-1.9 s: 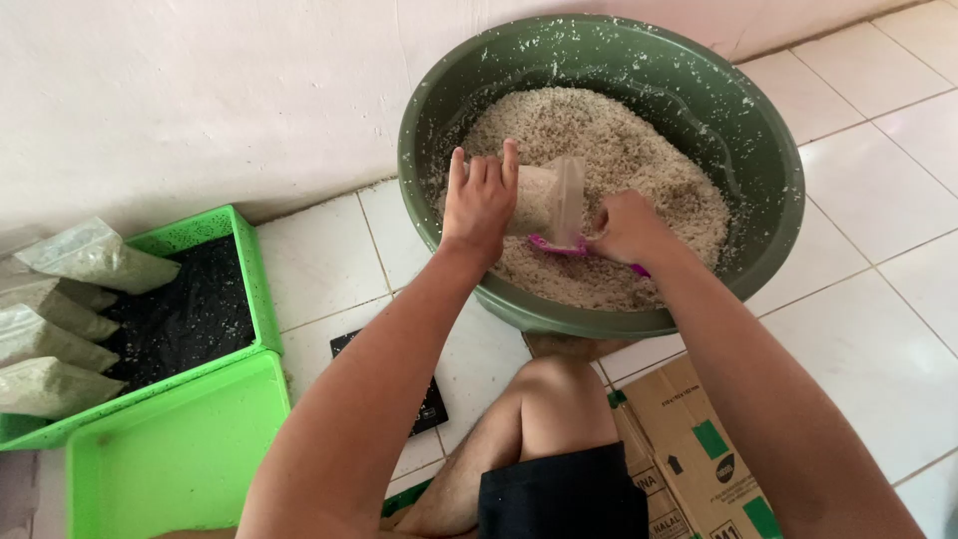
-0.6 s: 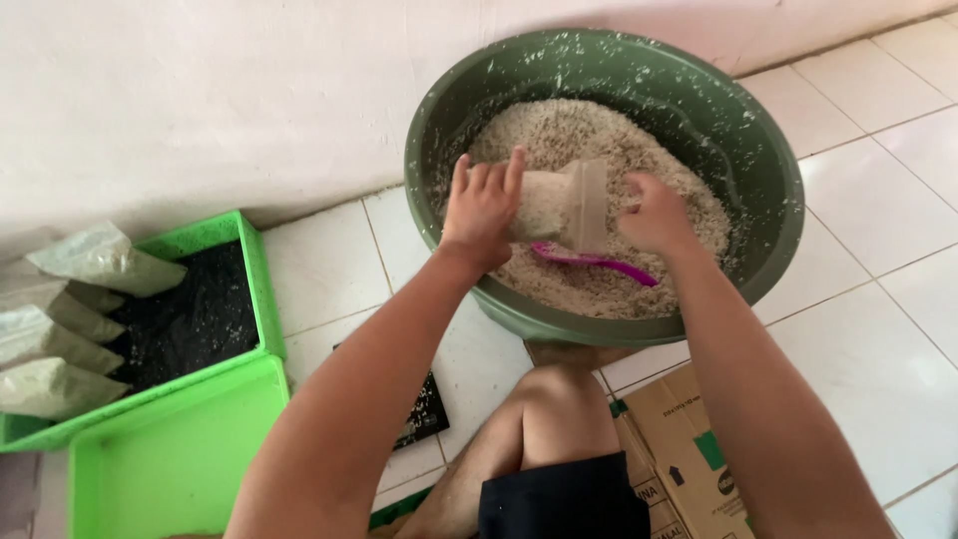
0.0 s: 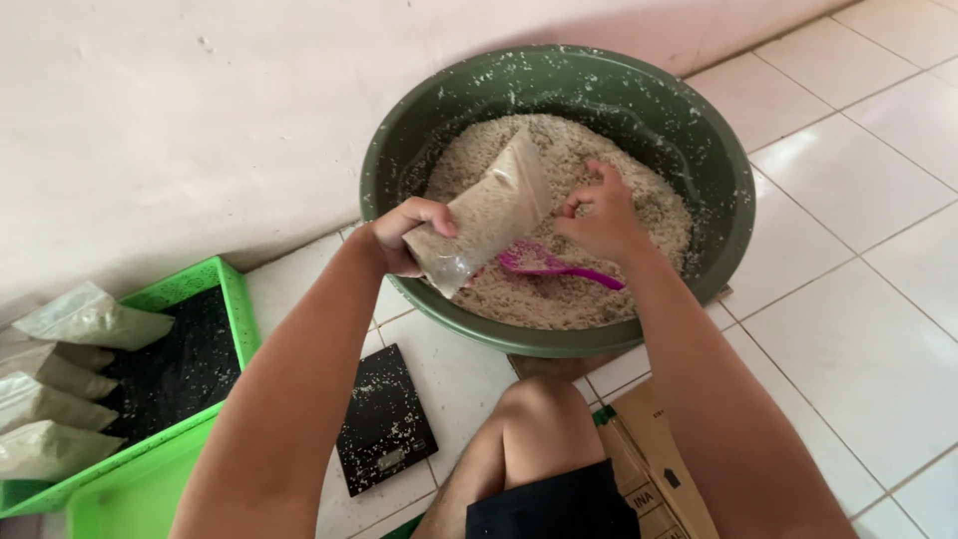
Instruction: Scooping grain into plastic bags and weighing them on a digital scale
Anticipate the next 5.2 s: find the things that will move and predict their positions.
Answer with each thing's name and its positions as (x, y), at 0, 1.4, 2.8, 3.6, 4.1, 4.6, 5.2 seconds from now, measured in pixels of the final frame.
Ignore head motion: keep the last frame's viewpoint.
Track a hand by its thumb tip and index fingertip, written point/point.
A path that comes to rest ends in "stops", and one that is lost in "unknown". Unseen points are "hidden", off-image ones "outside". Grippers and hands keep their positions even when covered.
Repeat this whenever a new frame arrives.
clear plastic bag of grain: (482, 219) (482, 234) (619, 181) (599, 181) (622, 159) (626, 148) (598, 176)
left hand: (451, 225)/(482, 229) (454, 242)/(479, 240) (561, 174)/(530, 142) (492, 164)/(500, 181) (486, 161)/(545, 208) (597, 152)/(577, 103) (554, 167)/(501, 109)
right hand: (555, 219)/(567, 222) (556, 224)/(564, 223) (679, 151)/(627, 149) (657, 157)/(606, 152) (628, 150)/(621, 163) (624, 153)/(594, 167) (600, 145)/(618, 164)

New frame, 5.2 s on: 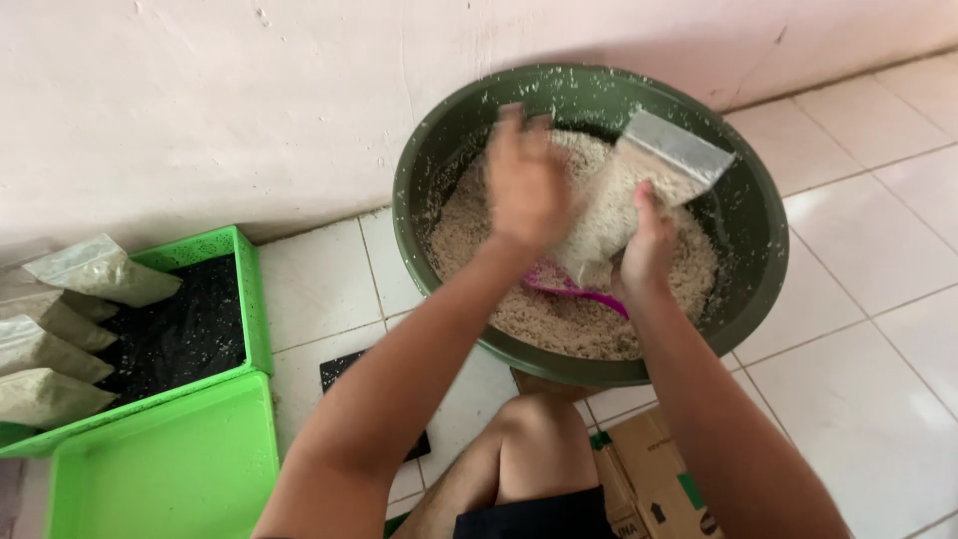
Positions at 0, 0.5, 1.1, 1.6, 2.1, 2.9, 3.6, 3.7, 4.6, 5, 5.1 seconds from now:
clear plastic bag of grain: (626, 195) (598, 209) (566, 205) (522, 186) (511, 185) (616, 193) (572, 166) (523, 179) (84, 309) (84, 286) (88, 286)
left hand: (583, 180)/(540, 114) (531, 176)/(508, 177) (555, 216)/(575, 220) (518, 186)/(552, 177) (496, 190)/(535, 168) (573, 147)/(538, 125) (552, 202)/(536, 99) (509, 205)/(490, 118) (33, 295)/(62, 259) (42, 271)/(54, 235) (45, 274)/(56, 237)
right hand: (635, 165)/(646, 185) (632, 187)/(601, 209) (621, 133)/(642, 96) (612, 155)/(623, 124) (600, 169)/(603, 159) (644, 174)/(603, 172) (539, 199)/(616, 148) (496, 207)/(580, 155) (321, 504)/(312, 415) (318, 450)/(317, 382) (321, 448)/(317, 383)

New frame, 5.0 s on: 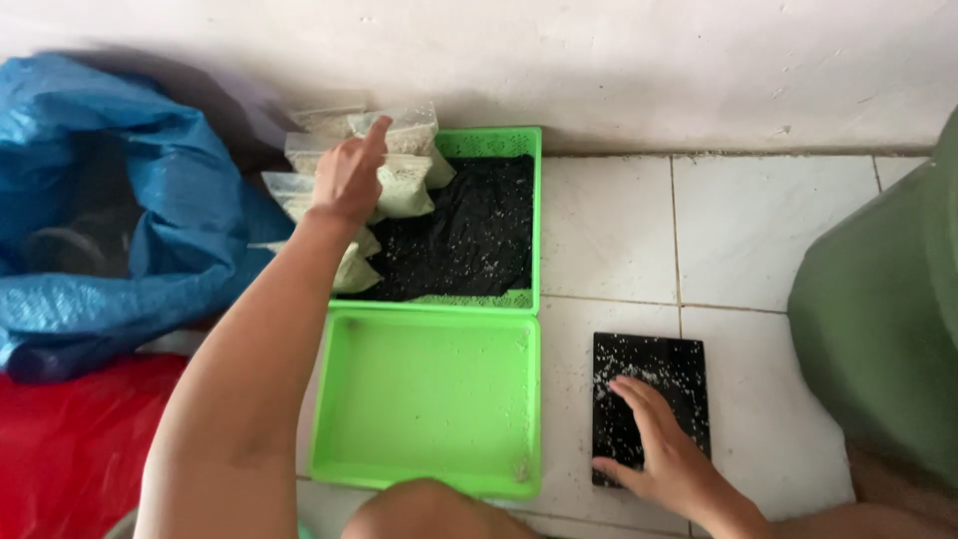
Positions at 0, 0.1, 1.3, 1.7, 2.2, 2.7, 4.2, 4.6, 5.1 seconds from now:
clear plastic bag of grain: (400, 184) (402, 186) (420, 212) stops
black digital scale: (651, 407) (651, 407) (651, 407) (651, 407) (651, 407) (651, 407) (665, 428) (756, 510) outside
left hand: (365, 155)/(388, 117) (365, 159)/(389, 120) outside outside outside (697, 377)/(691, 370) (626, 484)/(588, 443) outside outside
right hand: (596, 463)/(614, 385) (598, 461)/(613, 385) outside outside unknown

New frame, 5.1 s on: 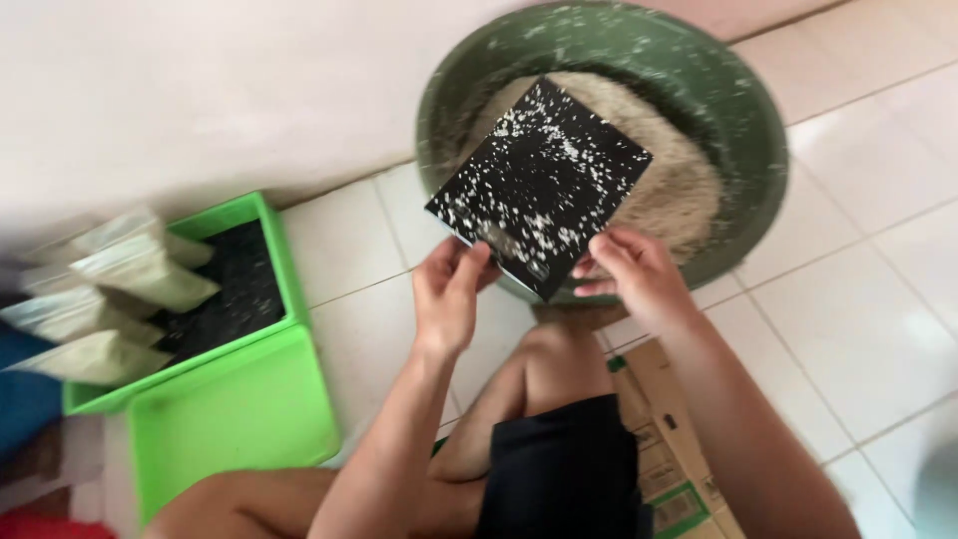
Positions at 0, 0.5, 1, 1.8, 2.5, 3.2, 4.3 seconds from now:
black digital scale: (539, 187) (566, 185) (570, 192) (569, 194) (568, 197) (582, 194) (583, 184)
left hand: (480, 249)/(485, 255) (522, 222)/(525, 216) (523, 225)/(525, 217) (522, 229)/(521, 218) (523, 227)/(523, 216) (529, 234)/(532, 223) (523, 227)/(528, 220)
right hand: (595, 239)/(587, 251) (572, 322)/(552, 250) (593, 305)/(573, 226) (587, 335)/(564, 250) (612, 297)/(587, 229) (575, 287)/(572, 200) (652, 216)/(675, 152)

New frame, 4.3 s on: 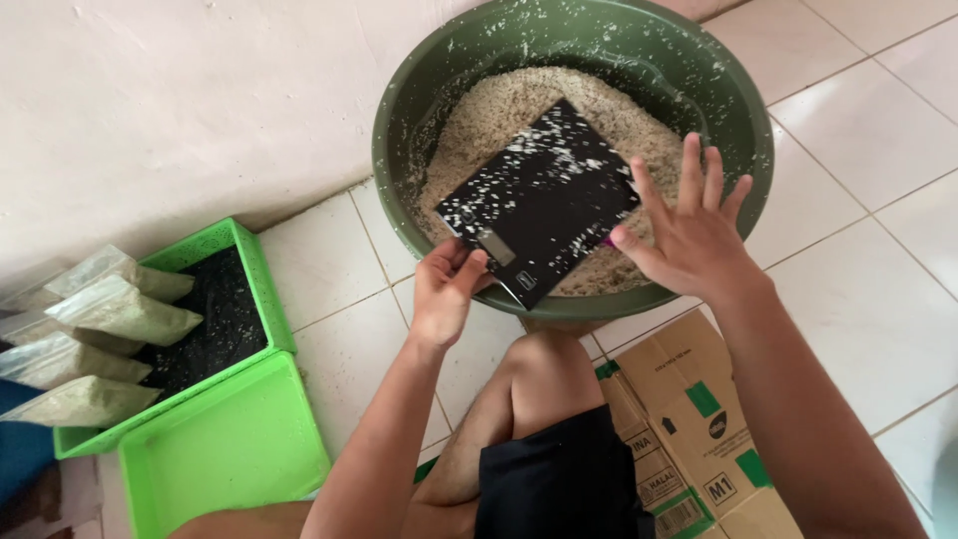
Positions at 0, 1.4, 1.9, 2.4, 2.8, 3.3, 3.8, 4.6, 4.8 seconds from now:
black digital scale: (539, 202) (551, 225) (548, 232) (545, 227) (557, 242) (530, 216) (528, 198) (521, 202) (525, 207)
left hand: (482, 250)/(487, 242) (497, 252)/(505, 245) (497, 256)/(503, 243) (489, 256)/(496, 243) (504, 260)/(511, 256) (480, 246)/(488, 240) (479, 234)/(487, 223) (472, 241)/(479, 228) (473, 243)/(481, 232)
right hand: (616, 230)/(638, 160) (518, 253)/(517, 182) (575, 210)/(587, 154) (615, 198)/(634, 151) (572, 192)/(589, 139) (587, 202)/(604, 141) (556, 310)/(540, 220) (594, 238)/(592, 163) (620, 203)/(655, 184)

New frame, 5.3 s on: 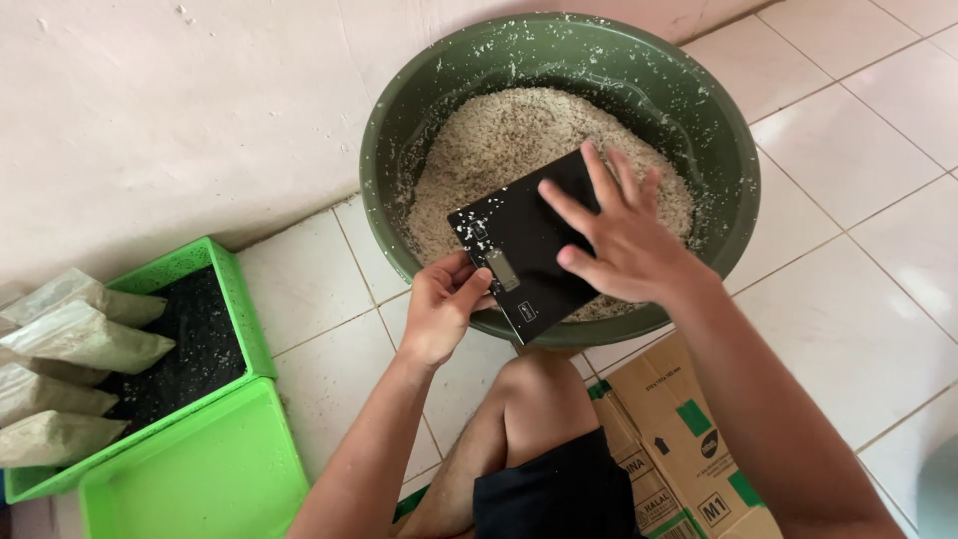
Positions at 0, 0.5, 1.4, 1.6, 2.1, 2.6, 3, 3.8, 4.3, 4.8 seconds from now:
black digital scale: (542, 243) (564, 255) (558, 232) (576, 211) (624, 174) (623, 176) (626, 175) (622, 180) stops
left hand: (489, 270)/(495, 256) (501, 275)/(511, 274) (504, 267)/(513, 259) (507, 258)/(514, 249) (595, 250)/(540, 184) (612, 259)/(557, 186) (605, 262)/(538, 195) (572, 234)/(490, 184) (581, 255)/(506, 183) (576, 249)/(499, 178)
right hand: (553, 247)/(543, 188) (519, 311)/(499, 223) (553, 277)/(570, 204) (665, 197)/(732, 163) (694, 203)/(701, 208) (700, 213)/(703, 206) stops

